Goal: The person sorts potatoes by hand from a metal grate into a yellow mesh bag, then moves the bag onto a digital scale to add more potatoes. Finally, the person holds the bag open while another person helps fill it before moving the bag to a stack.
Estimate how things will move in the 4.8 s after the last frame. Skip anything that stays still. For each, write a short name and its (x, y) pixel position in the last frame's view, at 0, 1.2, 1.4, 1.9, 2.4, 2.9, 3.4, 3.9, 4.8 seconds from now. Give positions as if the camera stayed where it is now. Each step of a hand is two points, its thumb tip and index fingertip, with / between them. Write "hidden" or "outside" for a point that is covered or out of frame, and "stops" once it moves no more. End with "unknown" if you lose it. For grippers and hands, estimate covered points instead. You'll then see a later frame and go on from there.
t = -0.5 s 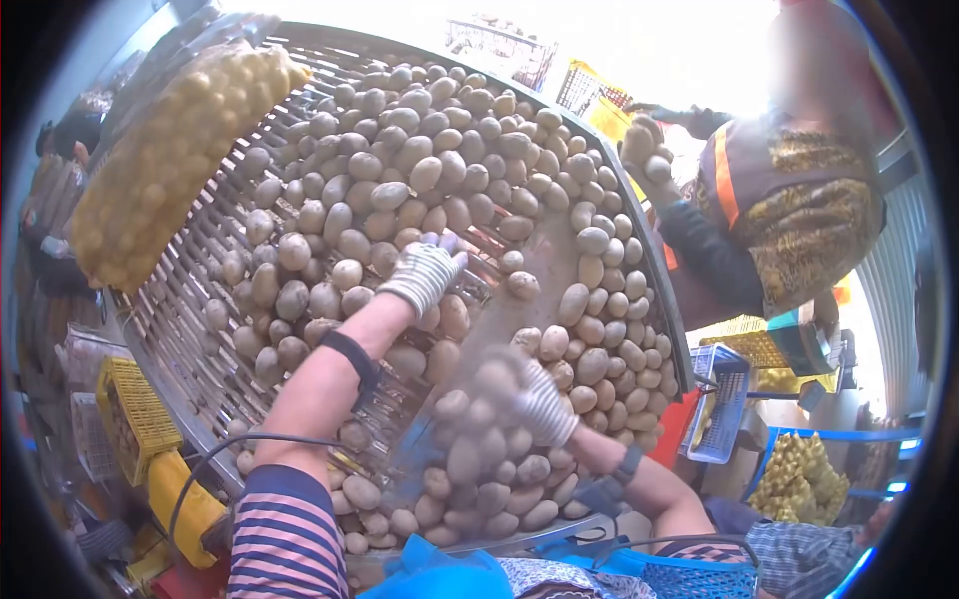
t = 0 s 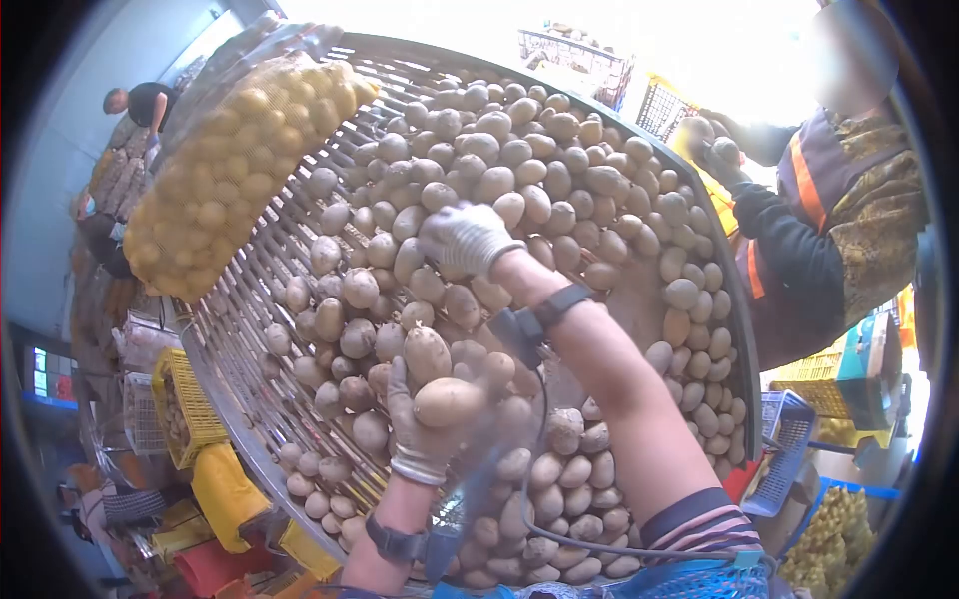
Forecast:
handful of large potatoes: (439, 380) (342, 522) (310, 578) (301, 568) hidden hidden hidden hidden hidden
handful of round potatoes: hidden (466, 276) (401, 473) (297, 581) hidden hidden hidden hidden hidden
left hand: (396, 359)/(442, 344) (305, 500)/(335, 488) (279, 561)/(301, 551) (276, 558)/(284, 547) (254, 567)/(258, 561) (329, 561)/(297, 540) (440, 515)/(415, 495) (441, 373)/(404, 346) (365, 324)/(387, 316)
right hand: (434, 248)/(438, 234) (465, 291)/(464, 267) (395, 458)/(379, 440) (285, 582)/(283, 558) (304, 566)/(300, 553) (438, 573)/(437, 564) (639, 498)/(664, 471) (588, 302)/(608, 244) (480, 306)/(476, 291)

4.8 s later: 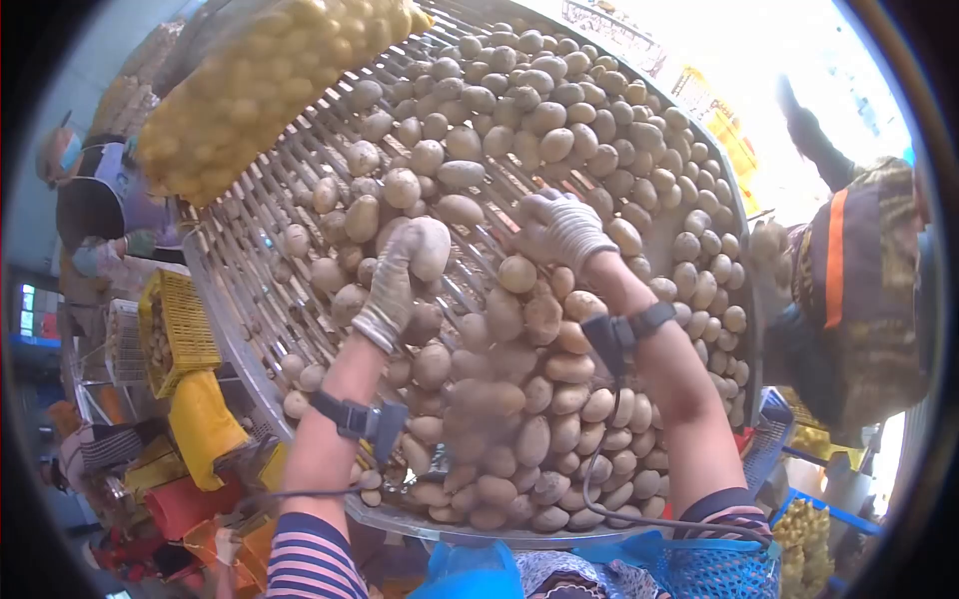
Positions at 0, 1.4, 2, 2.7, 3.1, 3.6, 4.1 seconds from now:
pale oval potato: hidden (440, 358) (387, 441) (276, 527) (268, 538) (269, 533) hidden
oblong brown potato: hidden (497, 302) (504, 428) (282, 544) (286, 548) (293, 525) hidden
left hand: (411, 224)/(431, 224) (252, 427)/(244, 413) (322, 467)/(358, 452) (246, 545)/(257, 534) (261, 571)/(240, 541) (269, 560)/(241, 539) (276, 539)/(281, 526)
right hand: (528, 227)/(524, 213) (499, 325)/(493, 292) (505, 447)/(506, 390) (271, 537)/(276, 528) (288, 553)/(282, 537) (285, 511)/(284, 518) (317, 535)/(318, 529)

